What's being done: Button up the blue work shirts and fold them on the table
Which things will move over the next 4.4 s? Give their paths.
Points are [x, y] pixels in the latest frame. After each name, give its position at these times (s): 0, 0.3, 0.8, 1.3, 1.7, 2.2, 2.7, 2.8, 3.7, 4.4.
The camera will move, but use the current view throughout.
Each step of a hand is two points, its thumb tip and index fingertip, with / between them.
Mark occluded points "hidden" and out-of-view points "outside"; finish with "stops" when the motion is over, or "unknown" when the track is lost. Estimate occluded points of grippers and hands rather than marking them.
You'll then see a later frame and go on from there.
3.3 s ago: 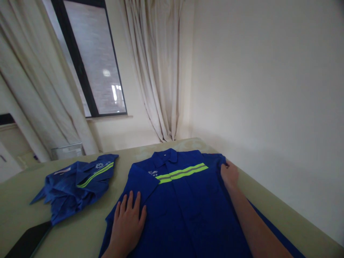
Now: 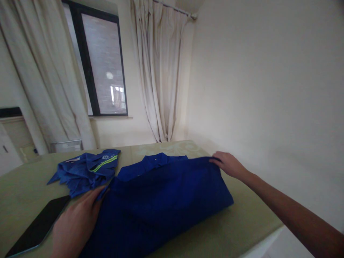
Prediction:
blue work shirt with reflective stripes: [164, 201] [157, 182] [159, 201] [164, 205] [169, 208] [165, 203] [164, 200] [164, 200] [184, 180] [181, 188]
left hand: [106, 195]/[105, 188] [117, 169]/[108, 162] unknown
right hand: [209, 160]/[211, 162] [193, 151]/[197, 145] [214, 192]/[209, 187] [214, 203]/[214, 196] [205, 174]/[206, 177] [199, 158]/[198, 159] [166, 217]/[166, 192] [164, 218]/[164, 192] [170, 171]/[173, 165] [187, 161]/[180, 163]

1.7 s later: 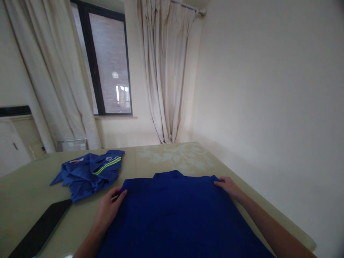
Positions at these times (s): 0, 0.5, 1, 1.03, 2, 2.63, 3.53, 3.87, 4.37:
blue work shirt with reflective stripes: [175, 219] [171, 212] [170, 210] [170, 211] [191, 189] [188, 197] [191, 195] [190, 201] [186, 199]
left hand: [129, 189]/[127, 191] [119, 190]/[116, 195] [120, 210]/[121, 211] [121, 208]/[123, 209] [197, 184]/[191, 167] [158, 221]/[162, 196] [153, 218]/[164, 198] [153, 216]/[164, 205] [152, 213]/[160, 190]
right hand: [213, 181]/[214, 184] [207, 163]/[206, 164] [172, 231]/[171, 200] [170, 232]/[169, 201] [176, 177]/[178, 170] [195, 166]/[186, 168] [203, 177]/[204, 166] [207, 178]/[207, 167] [199, 172]/[198, 172]

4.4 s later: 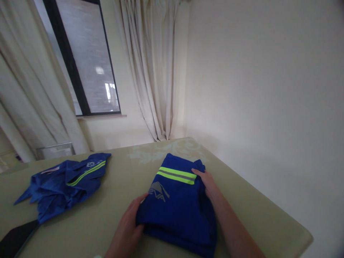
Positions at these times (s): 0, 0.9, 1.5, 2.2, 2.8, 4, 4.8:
blue work shirt with reflective stripes: [178, 201] [167, 202] [171, 204] [171, 202] [181, 182] [191, 153] [191, 153]
blue work shirt with reflective stripes: [66, 184] [66, 184] [66, 184] [66, 184] [66, 184] [148, 203] [155, 209]
left hand: [140, 222]/[148, 194] [160, 231]/[177, 223] [145, 222]/[148, 201] [149, 219]/[151, 202] [109, 197]/[97, 188] [165, 238]/[178, 226] [115, 192]/[116, 179]
right hand: [191, 170]/[191, 169] [189, 177]/[189, 176] [196, 169]/[197, 163] [174, 247]/[165, 224] [171, 219]/[166, 201] [166, 189]/[168, 173] [159, 199]/[160, 181]

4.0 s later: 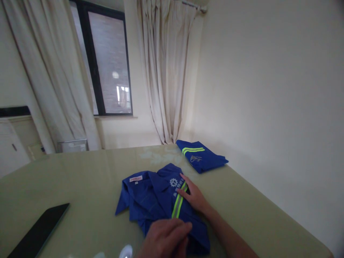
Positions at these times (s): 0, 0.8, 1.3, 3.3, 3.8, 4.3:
blue work shirt with reflective stripes: [160, 201] [166, 208] [164, 209] [154, 196] [153, 195] [148, 209]
left hand: [181, 233]/[193, 224] [136, 186]/[134, 174] [126, 186]/[128, 181] [146, 166]/[140, 150] [113, 234]/[121, 224] [137, 240]/[135, 243]
right hand: [178, 189]/[180, 174] [173, 197]/[173, 180] [172, 207]/[169, 187] [176, 150]/[172, 145] [194, 211]/[188, 207] [186, 185]/[185, 176]

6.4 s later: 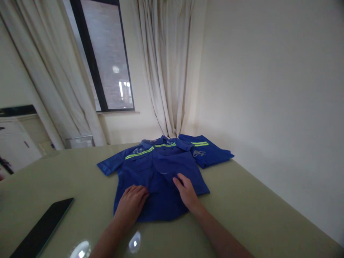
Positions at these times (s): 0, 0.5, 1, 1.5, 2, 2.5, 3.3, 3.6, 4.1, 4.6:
left hand: [149, 194]/[152, 194] [167, 210]/[166, 214] [164, 202]/[168, 200] [155, 190]/[158, 191] [155, 204]/[163, 204] [160, 198]/[162, 194] [159, 200]/[160, 196] [161, 197]/[161, 195] [160, 193]/[156, 191] [160, 193]/[156, 191]
right hand: [174, 177]/[174, 181] [195, 167]/[192, 169] [185, 169]/[186, 174] [175, 178]/[177, 184] [168, 185]/[170, 190] [166, 192]/[166, 193] [163, 196]/[163, 196] [164, 196]/[162, 196] [163, 196]/[161, 198] [159, 199]/[162, 197]

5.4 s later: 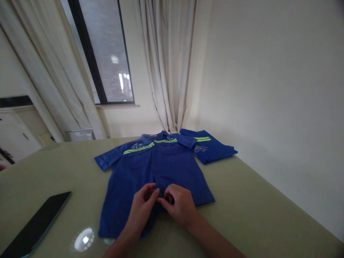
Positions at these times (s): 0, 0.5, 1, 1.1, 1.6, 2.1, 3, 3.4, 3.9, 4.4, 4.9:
blue work shirt with reflective stripes: [155, 175] [155, 175] [155, 175] [155, 175] [155, 175] [155, 173] [157, 176] [157, 181] [158, 182] [158, 188] [158, 181]
left hand: [161, 189]/[158, 186] [161, 189]/[157, 185] [159, 188]/[155, 183] [159, 188]/[155, 183] [159, 188]/[155, 183] [137, 214]/[149, 194] [98, 212]/[102, 203] [100, 212]/[96, 200] [106, 229]/[107, 219] [113, 237]/[114, 223] [154, 188]/[155, 176]
right hand: [158, 199]/[166, 200] [158, 201]/[162, 199] [159, 196]/[163, 197] [160, 195]/[163, 196] [160, 196]/[162, 194] [171, 187]/[170, 188] [216, 198]/[208, 193] [223, 194]/[213, 188] [226, 191]/[216, 184] [223, 187]/[215, 182] [165, 184]/[162, 183]

